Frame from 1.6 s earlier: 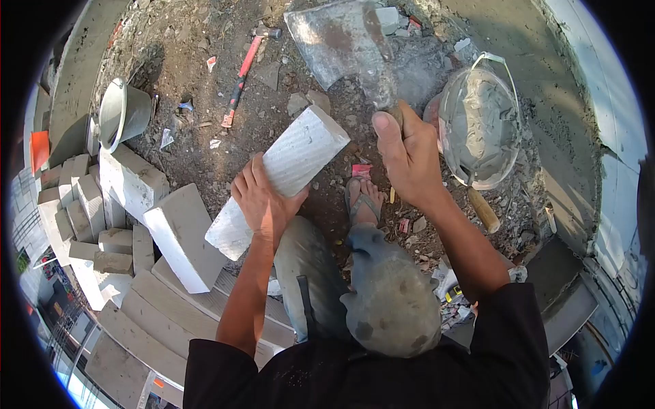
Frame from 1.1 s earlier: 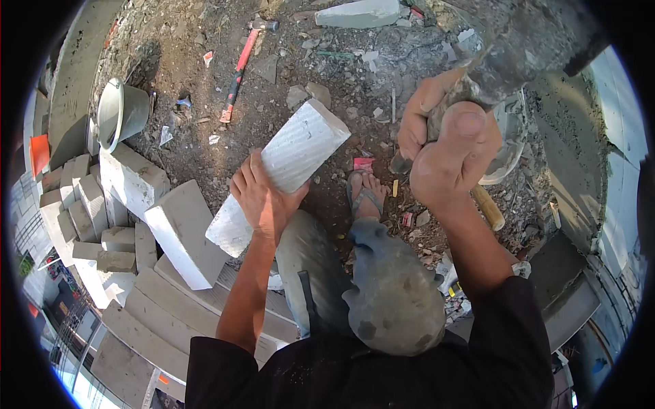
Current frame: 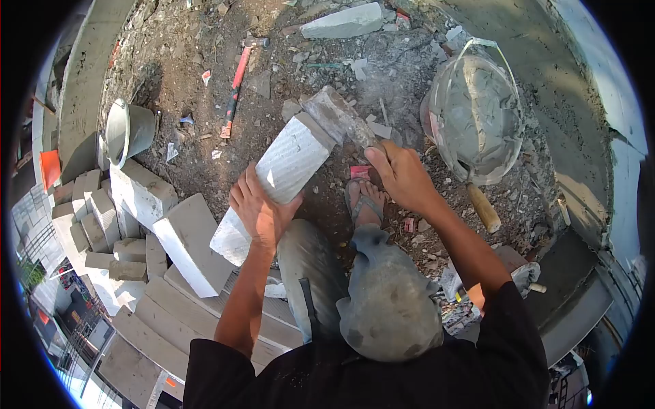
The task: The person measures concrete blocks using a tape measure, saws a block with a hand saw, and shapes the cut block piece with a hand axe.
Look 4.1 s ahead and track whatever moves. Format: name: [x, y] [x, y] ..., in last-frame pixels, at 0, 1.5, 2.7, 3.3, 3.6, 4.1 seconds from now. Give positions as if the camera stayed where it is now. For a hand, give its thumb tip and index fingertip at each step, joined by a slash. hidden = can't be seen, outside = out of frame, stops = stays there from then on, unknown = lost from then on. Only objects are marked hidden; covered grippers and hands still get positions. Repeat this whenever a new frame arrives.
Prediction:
wide-bladed hand axe: [348, 123] [353, 42] [352, 125] [436, 59] [352, 114] [340, 74]
left hand: [295, 192]/[252, 162] [304, 206]/[264, 176] [301, 195]/[263, 163] [305, 204]/[264, 173] [311, 207]/[271, 178] [308, 209]/[269, 177]
right hand: [370, 153]/[382, 163] [366, 97]/[367, 131] [371, 153]/[383, 163] [414, 115]/[388, 132] [370, 133]/[376, 155] [355, 119]/[363, 142]

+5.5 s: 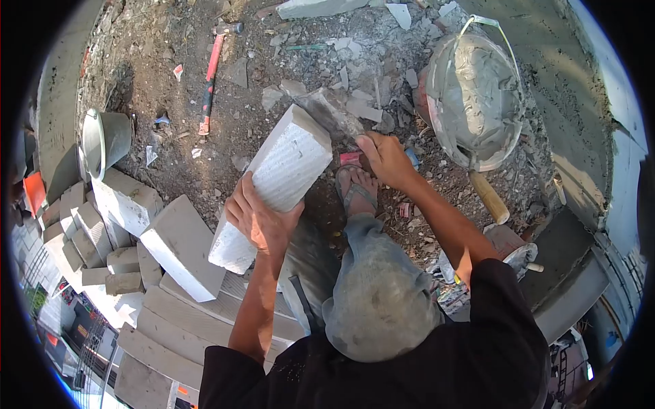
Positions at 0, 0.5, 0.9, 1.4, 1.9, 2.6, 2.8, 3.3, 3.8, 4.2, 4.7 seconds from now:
white concrete block piece: [273, 186] [271, 185] [264, 190] [256, 184] [203, 122] [207, 118] [210, 126] [205, 133] [208, 130] [207, 129] hidden
wide-bladed hand axe: [338, 116] [344, 91] [313, 85] [313, 85] [325, 88] [341, 93] [338, 66] [283, 56] [268, 45] [256, 37] [269, 55]
left hand: [294, 202]/[248, 173] [291, 204]/[239, 175] [211, 226]/[221, 228] [207, 242]/[222, 231] [160, 223]/[131, 192] [225, 132]/[182, 92] [229, 141]/[190, 95] stops
right hand: [358, 144]/[370, 149] [354, 118]/[369, 125] [310, 112]/[332, 100] [298, 125]/[292, 114] [249, 88]/[257, 40] [352, 123]/[363, 114] [349, 119]/[361, 122] [304, 104]/[316, 94] [293, 89]/[318, 87] [300, 81]/[317, 74] [300, 84]/[318, 81]

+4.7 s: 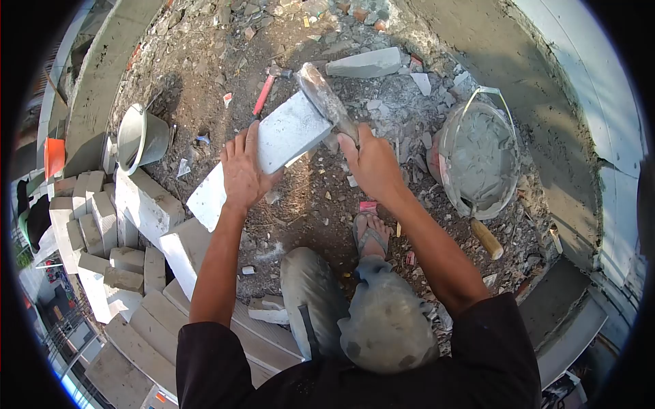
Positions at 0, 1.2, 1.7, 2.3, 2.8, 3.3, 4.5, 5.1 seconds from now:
white concrete block piece: hidden [268, 154] [276, 166] [289, 177] stops
wide-bladed hand axe: [330, 105] [376, 47] [420, 54] [460, 85] [384, 94] [375, 99] [434, 86] [346, 130]
right hand: [352, 132]/[362, 133] [371, 101]/[375, 111] [402, 105]/[391, 116] [424, 145]/[409, 144] [401, 148]/[393, 154] [400, 133]/[390, 147] [406, 135]/[395, 138] [360, 143]/[367, 153]

